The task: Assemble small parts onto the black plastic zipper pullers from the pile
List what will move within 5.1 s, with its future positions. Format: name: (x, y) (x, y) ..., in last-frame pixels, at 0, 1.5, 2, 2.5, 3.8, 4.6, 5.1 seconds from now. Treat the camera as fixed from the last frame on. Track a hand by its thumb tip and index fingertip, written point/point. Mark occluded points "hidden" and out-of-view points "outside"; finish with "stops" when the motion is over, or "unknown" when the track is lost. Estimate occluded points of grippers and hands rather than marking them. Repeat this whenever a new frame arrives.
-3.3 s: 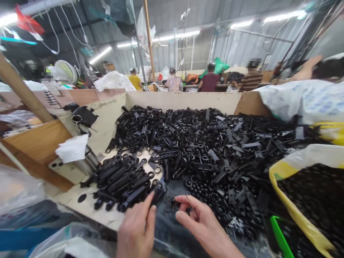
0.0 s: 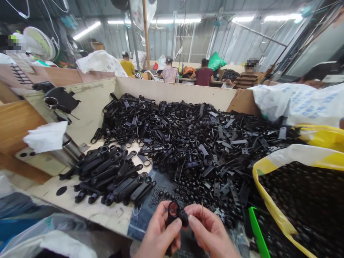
black plastic zipper puller: (171, 222) (177, 237) (179, 242) (181, 247) (171, 252) (178, 207) (170, 195)
small black round insert: (183, 217) (183, 226) (183, 235) (183, 243) (177, 242) (181, 204) (174, 190)
thin metal pick tool: (203, 214) hidden hidden (203, 233) (196, 238) (214, 235) (201, 225)
left hand: (181, 214)/(177, 212) (183, 243)/(186, 228) unknown
right hand: (188, 216)/(182, 219) (191, 234)/(183, 229) unknown

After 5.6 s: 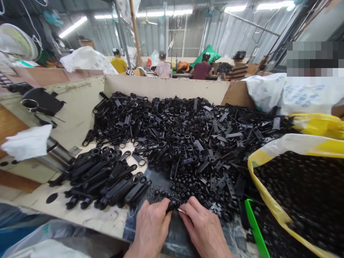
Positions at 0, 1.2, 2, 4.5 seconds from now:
black plastic zipper puller: (170, 206) (158, 226) (160, 225) (165, 222)
thin metal pick tool: (182, 211) (195, 221) (198, 236) (171, 227)
left hand: (164, 207)/(170, 211) (174, 224)/(171, 233) (171, 220)/(170, 233) (164, 226)/(163, 214)
right hand: (182, 209)/(180, 214) (177, 229)/(175, 226) (177, 232)/(173, 228) (179, 234)/(170, 229)

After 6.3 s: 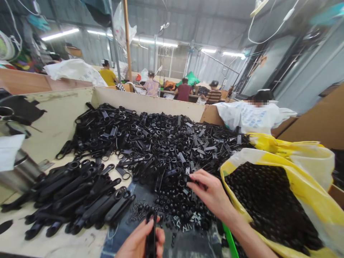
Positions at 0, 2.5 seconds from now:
black plastic zipper puller: (151, 235) (133, 229)
left hand: (158, 217)/(160, 221) (117, 235)/(124, 231)
right hand: (189, 182)/(186, 182) (117, 235)/(117, 236)

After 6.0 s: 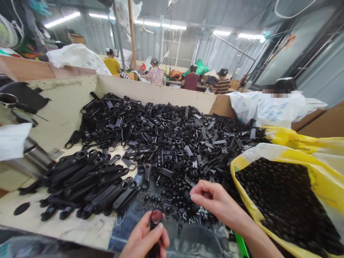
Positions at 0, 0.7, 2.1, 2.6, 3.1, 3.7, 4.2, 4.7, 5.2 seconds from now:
black plastic zipper puller: (155, 231) (154, 230) (158, 243) (159, 245) (161, 247) (151, 251) (156, 229) (160, 215) (141, 228)
small black round insert: hidden (168, 223) (163, 232) hidden hidden (157, 240) (161, 223) (164, 211) (146, 223)
thin metal pick tool: (206, 195) hidden (186, 246) (186, 241) (187, 237) (181, 240) (183, 227) (184, 218) (166, 217)
left hand: (166, 223)/(165, 220) (161, 224)/(163, 218) (167, 244)/(168, 234) unknown
right hand: (189, 196)/(190, 201) (172, 227)/(166, 226) (168, 237)/(166, 236) unknown

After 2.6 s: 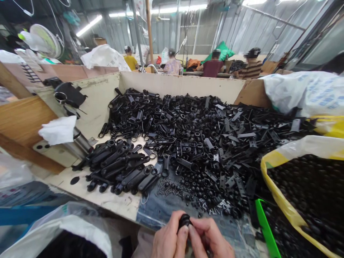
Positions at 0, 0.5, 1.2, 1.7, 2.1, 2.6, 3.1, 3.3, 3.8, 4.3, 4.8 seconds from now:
black plastic zipper puller: (181, 225) (182, 227) (174, 227) (177, 211) (180, 200) (163, 208) (167, 200) (171, 198) (169, 204) (165, 202) (161, 200)
small black round insert: hidden hidden (178, 220) (181, 207) (183, 197) (168, 204) (171, 197) (174, 197) (174, 202) (169, 198) (164, 194)
thin metal pick tool: (208, 227) (208, 223) (202, 225) (204, 214) (205, 206) (186, 202) (186, 221) (192, 218) (196, 214) (197, 216) hidden

